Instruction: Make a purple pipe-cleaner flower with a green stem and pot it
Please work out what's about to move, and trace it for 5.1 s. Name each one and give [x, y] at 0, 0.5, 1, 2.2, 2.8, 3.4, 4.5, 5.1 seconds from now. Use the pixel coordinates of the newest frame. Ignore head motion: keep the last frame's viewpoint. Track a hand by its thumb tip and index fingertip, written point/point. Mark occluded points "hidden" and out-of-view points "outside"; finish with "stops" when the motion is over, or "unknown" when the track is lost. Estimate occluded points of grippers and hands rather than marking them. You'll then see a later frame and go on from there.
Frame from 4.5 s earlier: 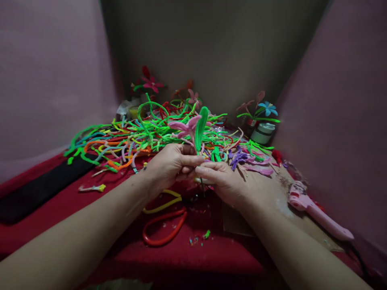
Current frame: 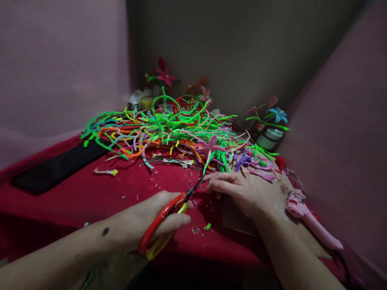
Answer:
pink pipe-cleaner flower with green leaf: [210, 155] [208, 157] [206, 160] [213, 154] [215, 153] [215, 153] [235, 135] [235, 132]
scissors with red and yellow handles: hidden [164, 219] [163, 186] [148, 174] stops
yellow tape roll: hidden [218, 187] [223, 186] [224, 184] [228, 192] [232, 204] [253, 199] [253, 199]
right hand: [211, 184]/[208, 191] [213, 179]/[207, 185] [217, 178]/[210, 183] [219, 175]/[209, 176] [216, 176]/[209, 173] [217, 204]/[222, 189] [218, 156]/[219, 157] [220, 151]/[221, 150]

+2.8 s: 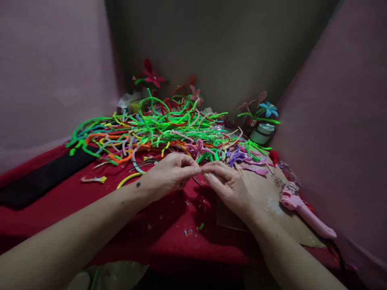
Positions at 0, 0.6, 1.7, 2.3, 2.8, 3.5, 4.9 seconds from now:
pink pipe-cleaner flower with green leaf: [200, 151] [200, 151] [219, 133] [221, 130] [199, 138] [204, 141] [211, 142]
yellow tape roll: [213, 191] [215, 203] [243, 198] stops
left hand: [203, 171]/[197, 178] [207, 194]/[212, 198] [207, 181]/[193, 185] [205, 164]/[197, 175] [199, 146]/[192, 156] [183, 136]/[185, 141] [177, 146]/[178, 145]
right hand: [205, 175]/[198, 173] [204, 204]/[203, 189] [204, 155]/[205, 157] [207, 150]/[209, 149] [190, 164]/[189, 172] [191, 164]/[193, 172] [199, 160]/[200, 169]

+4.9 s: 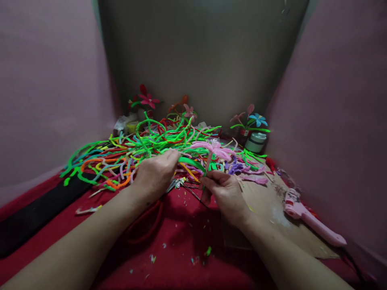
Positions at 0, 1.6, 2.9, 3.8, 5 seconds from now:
pink pipe-cleaner flower with green leaf: [209, 158] [238, 128] [241, 143] stops
left hand: [176, 165]/[178, 163] [245, 154]/[246, 157] unknown
right hand: [200, 178]/[202, 186] [218, 163]/[218, 170] [186, 210]/[186, 215] [184, 232]/[186, 234] [204, 188]/[201, 192]

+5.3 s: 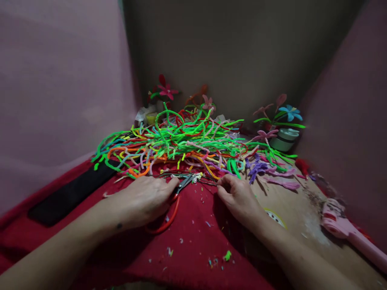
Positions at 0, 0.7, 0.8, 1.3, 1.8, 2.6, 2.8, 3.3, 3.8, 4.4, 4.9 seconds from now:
scissors with red and yellow handles: [169, 201] [183, 207] [180, 206] [180, 206] [180, 206] [180, 206] [180, 206] [180, 206] [184, 207] [154, 165] [184, 179]
wire stem with red wrap and stamen tip: [209, 183] [209, 183] [209, 183] [209, 183] [204, 184] [199, 167] [201, 174] [213, 203] [214, 199] [213, 198] [219, 193]
small yellow-tipped stamen bundle: [110, 194] [110, 194] [111, 195] [114, 197] [144, 182] hidden hidden hidden [174, 183] [174, 183] hidden
left hand: [169, 198]/[176, 190] [176, 197]/[181, 195] [163, 177]/[167, 179] [129, 187]/[131, 189] [147, 182]/[144, 188] [185, 163]/[188, 158] [199, 149]/[200, 150] [216, 164]/[213, 169] [177, 203]/[180, 205] [155, 172]/[151, 167] [173, 186]/[188, 169]
right hand: [222, 187]/[219, 190] [219, 189]/[217, 192] [218, 191]/[216, 194] [216, 199]/[212, 203] [204, 181]/[198, 184] [196, 170]/[195, 172] [199, 179]/[202, 182] [212, 175]/[215, 174] [213, 179]/[214, 173] [211, 180]/[211, 177] [219, 175]/[217, 172]

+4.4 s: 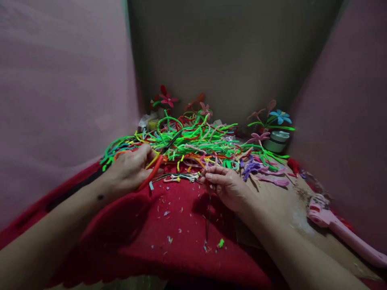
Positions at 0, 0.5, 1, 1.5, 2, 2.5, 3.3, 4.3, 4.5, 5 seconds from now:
scissors with red and yellow handles: [155, 164] [182, 178] [182, 176] [180, 175] [179, 173] [177, 171] [185, 177] stops
wire stem with red wrap and stamen tip: [207, 193] [213, 188] [218, 186] [224, 184] [224, 185] [214, 181] [204, 174] [203, 177] [203, 177] [203, 182]
left hand: [157, 170]/[153, 166] [172, 183]/[185, 168] [175, 178]/[186, 167] [174, 175]/[182, 167] [175, 176]/[182, 172] [184, 179]/[179, 162] [201, 186]/[191, 190] [196, 185]/[193, 190] [198, 185]/[195, 189] [196, 188]/[193, 190]
right hand: [204, 176]/[205, 174] [211, 171]/[210, 170] [211, 173]/[206, 167] [213, 174]/[204, 166] [213, 175]/[206, 169] [212, 170]/[208, 166] [217, 163]/[212, 163] [213, 165]/[212, 171] [213, 165]/[214, 173] [207, 171]/[211, 174]

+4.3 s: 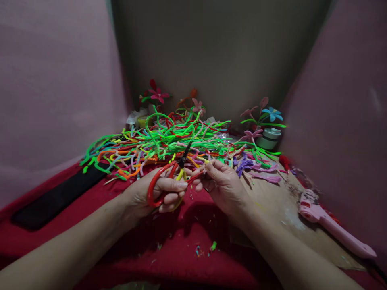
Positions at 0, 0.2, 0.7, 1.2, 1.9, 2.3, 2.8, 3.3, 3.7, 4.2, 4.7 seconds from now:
scissors with red and yellow handles: [172, 176] [173, 176] [173, 175] [173, 178] [172, 168] [186, 185] [187, 185] [188, 186] [187, 187] [184, 187] [180, 184]
wire stem with red wrap and stamen tip: [195, 177] [195, 177] [195, 182] [193, 174] [198, 173] [201, 176] [201, 177] [203, 178] stops
left hand: [187, 186]/[184, 191] [189, 186]/[186, 190] [188, 190]/[185, 191] [182, 183]/[192, 182] [170, 172]/[178, 155] [177, 189]/[185, 172] [176, 190]/[186, 170] [174, 189]/[184, 172] [170, 195]/[182, 175] [165, 192]/[179, 176] [156, 193]/[177, 174]
right hand: [205, 164]/[204, 170] [205, 164]/[207, 172] [199, 170]/[204, 173] [200, 172]/[202, 170] [208, 162]/[208, 163] [207, 163]/[210, 162] [206, 165]/[209, 163] [208, 165]/[210, 162] [206, 168]/[206, 164] [203, 170]/[204, 166] [202, 171]/[199, 166]

